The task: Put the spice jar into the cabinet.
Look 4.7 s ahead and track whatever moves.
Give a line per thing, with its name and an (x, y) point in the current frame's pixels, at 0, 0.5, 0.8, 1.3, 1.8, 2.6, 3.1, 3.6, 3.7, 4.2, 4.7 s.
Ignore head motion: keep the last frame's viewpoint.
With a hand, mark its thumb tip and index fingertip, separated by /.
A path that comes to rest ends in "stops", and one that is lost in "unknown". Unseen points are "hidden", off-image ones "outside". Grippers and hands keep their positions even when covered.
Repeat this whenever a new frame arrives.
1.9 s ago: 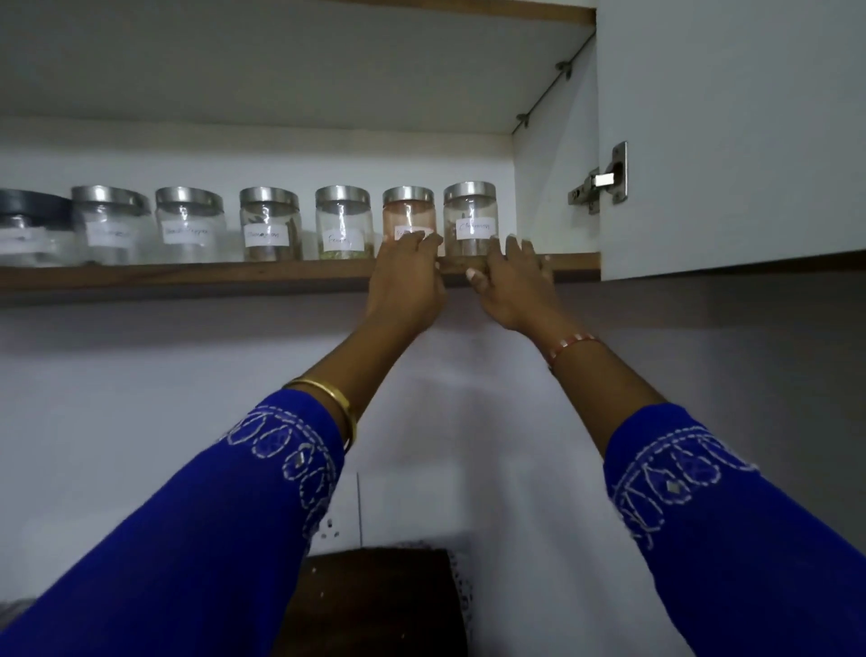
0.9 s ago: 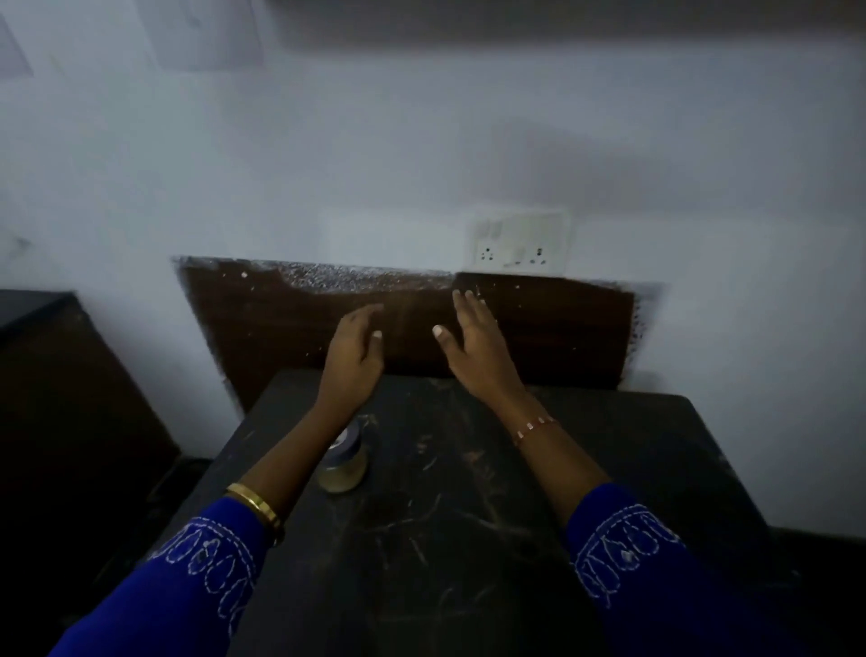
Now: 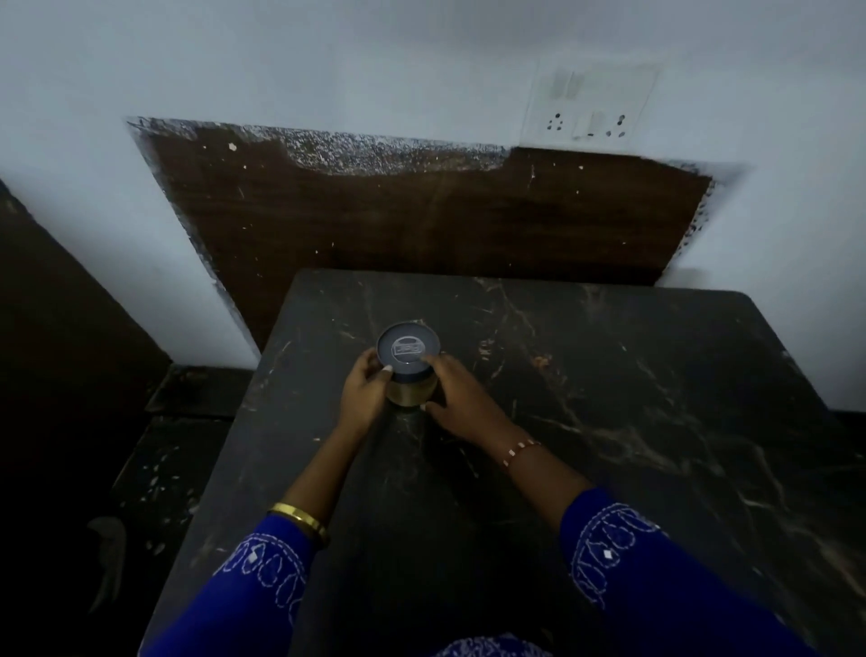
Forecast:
grey-lidded coriander powder jar: (409, 364) (455, 363) (502, 329) (654, 319) (743, 314) outside hidden hidden hidden outside hidden
left hand: (387, 367)/(380, 347) (412, 351)/(422, 342) (462, 312)/(493, 316) (582, 317)/(594, 309) (722, 335)/(695, 310) outside unknown
right hand: (422, 404)/(423, 353) (476, 363)/(489, 353) (555, 315)/(558, 303) (691, 292)/(691, 293) (828, 290)/(798, 283) outside unknown

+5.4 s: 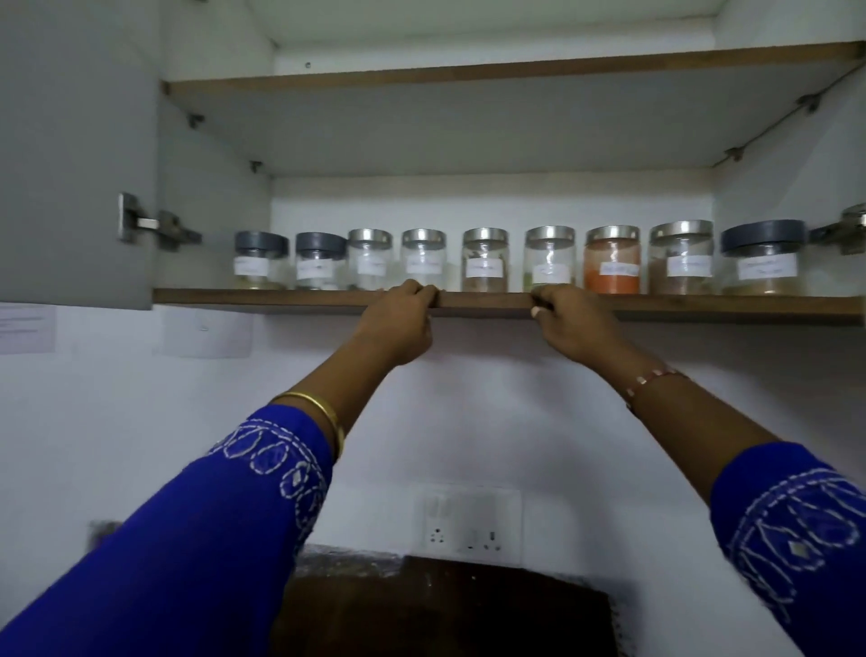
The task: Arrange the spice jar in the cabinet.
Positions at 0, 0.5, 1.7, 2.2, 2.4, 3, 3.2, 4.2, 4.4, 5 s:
grey-lidded garam masala jar: (260, 260) (260, 260) (269, 263) (281, 270) stops
grey-lidded black pepper jar: (321, 261) (321, 261) (331, 267) (338, 273) (340, 276) (330, 274) stops
steel-lidded black pepper jar: (424, 257) (424, 257) (424, 257) (424, 257) (424, 257) (424, 257) (424, 257) (414, 267) (411, 269) (441, 274)
left hand: (425, 315)/(434, 292) (259, 288)/(276, 288) (255, 274)/(257, 283) (268, 287)/(272, 302) (273, 294)/(275, 306) (264, 296)/(266, 306) (269, 288)/(275, 297) (370, 295)/(379, 303) (377, 300)/(383, 308) (372, 298)/(375, 303)
right hand: (538, 304)/(536, 304) (336, 288)/(349, 287) (312, 277)/(321, 288) (310, 281)/(320, 291) (316, 286)/(324, 288) (303, 294)/(312, 291) (312, 286)/(320, 294) (418, 288)/(425, 277) (417, 289)/(427, 288) (446, 312)/(458, 311)

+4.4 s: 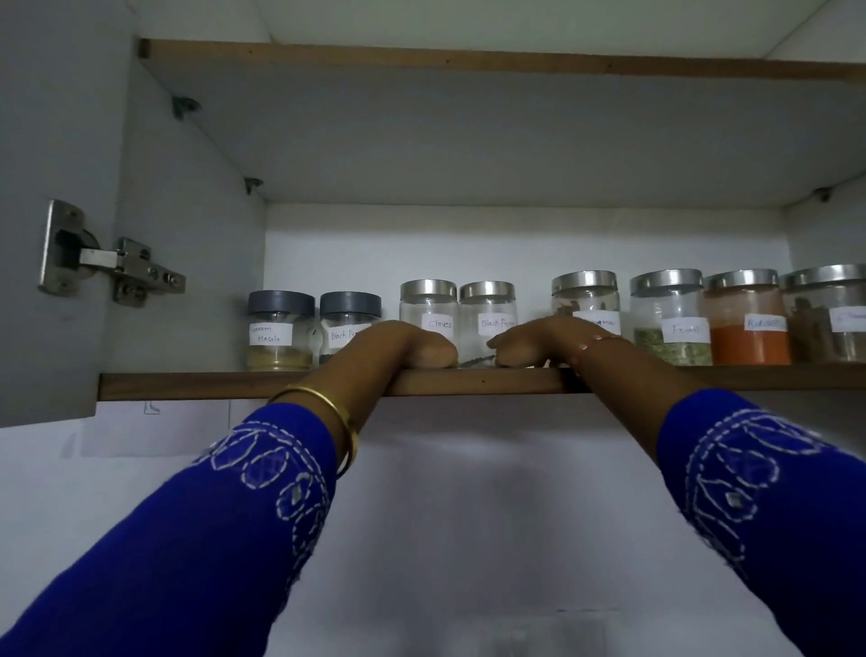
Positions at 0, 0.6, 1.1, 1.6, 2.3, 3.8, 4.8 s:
steel-lidded brown spice jar: (586, 303) (586, 303) (586, 303) (586, 303) (599, 316) (558, 325) (561, 325)
steel-lidded green fennel jar: (671, 317) (671, 317) (671, 317) (671, 317) (693, 312) (594, 326) (616, 321)
left hand: (450, 369)/(446, 377) (440, 365)/(432, 369) (448, 323)/(460, 329) (479, 338)/(468, 343) (677, 341)/(619, 357) (618, 356)/(591, 361) (710, 349)/(668, 369)
right hand: (505, 351)/(505, 347) (485, 370)/(489, 366) (547, 343)/(545, 356) (586, 344)/(582, 364) (701, 342)/(694, 365) (609, 374)/(580, 357) (802, 347)/(795, 380)

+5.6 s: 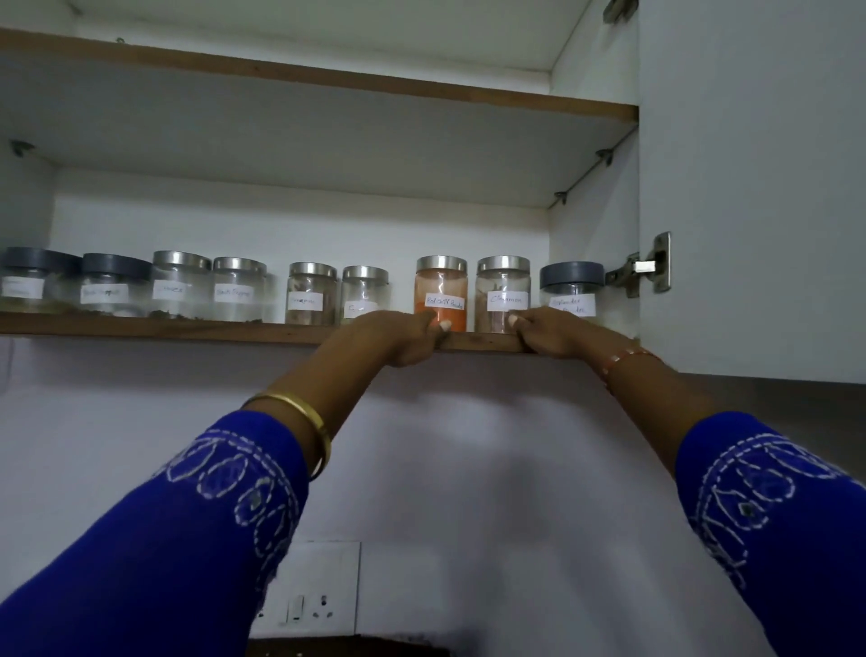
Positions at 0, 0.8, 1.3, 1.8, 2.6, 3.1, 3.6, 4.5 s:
grey-lidded coriander powder jar: (572, 294) (572, 294) (572, 294) (572, 294) (570, 301) (552, 305) (537, 308) (533, 305)
steel-lidded red chilli powder jar: (441, 294) (435, 294) (421, 299) stops
steel-lidded cinnamon jar: (502, 294) (484, 298) (470, 308) (473, 299) stops
left hand: (447, 320)/(435, 310) (477, 325)/(473, 330) (456, 333)/(440, 331) (465, 325)/(447, 327) (542, 327)/(540, 320) unknown
right hand: (509, 314)/(511, 325) (486, 325)/(483, 322) (473, 350)/(472, 339) (485, 326)/(488, 331) (577, 326)/(576, 324) unknown

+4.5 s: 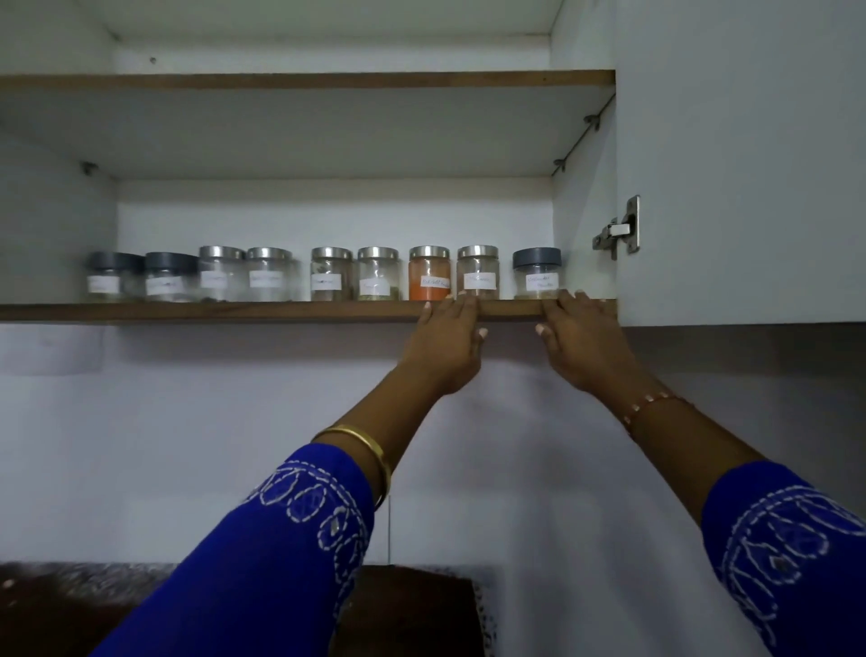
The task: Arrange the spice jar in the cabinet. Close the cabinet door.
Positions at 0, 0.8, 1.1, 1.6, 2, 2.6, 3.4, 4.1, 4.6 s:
left-hinged wooden cabinet door: hidden outside outside outside outside outside outside (6, 69) (77, 145)
left hand: (481, 328)/(475, 297) (161, 292)/(184, 250) outside/(17, 226) outside unknown
right hand: (542, 325)/(548, 298) (309, 308)/(341, 262) (137, 318)/(187, 262) outside outside unknown

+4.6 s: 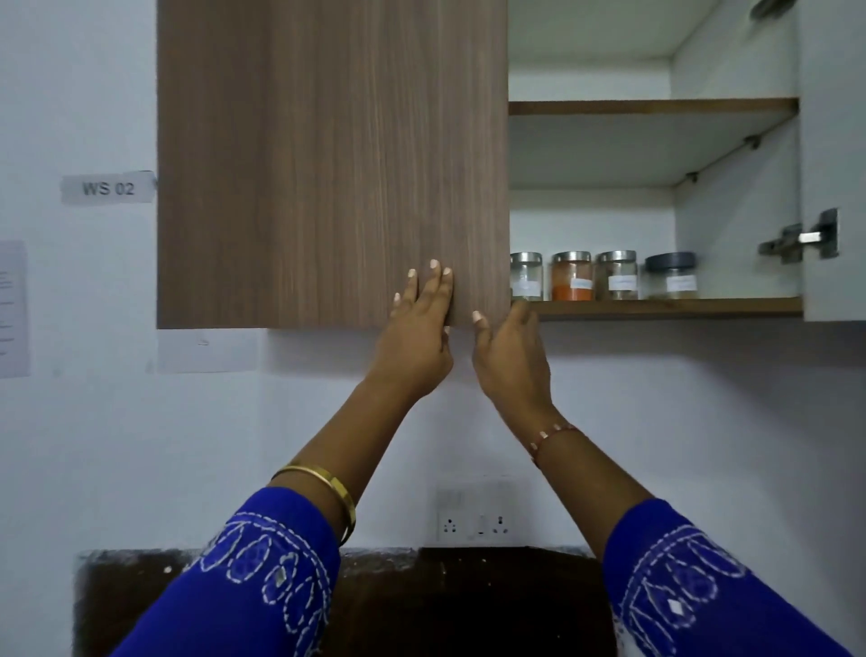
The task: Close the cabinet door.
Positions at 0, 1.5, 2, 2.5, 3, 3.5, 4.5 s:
left-hinged wooden cabinet door: (333, 163) (365, 228) stops
right-hinged wooden cabinet door: (834, 160) (834, 160) (834, 160) outside outside (813, 48) (664, 131)
left hand: (440, 322)/(443, 262) (575, 313)/(575, 260) outside outside unknown
right hand: (478, 311)/(510, 298) (630, 287)/(660, 238) outside outside outside outside (551, 323)/(582, 263)

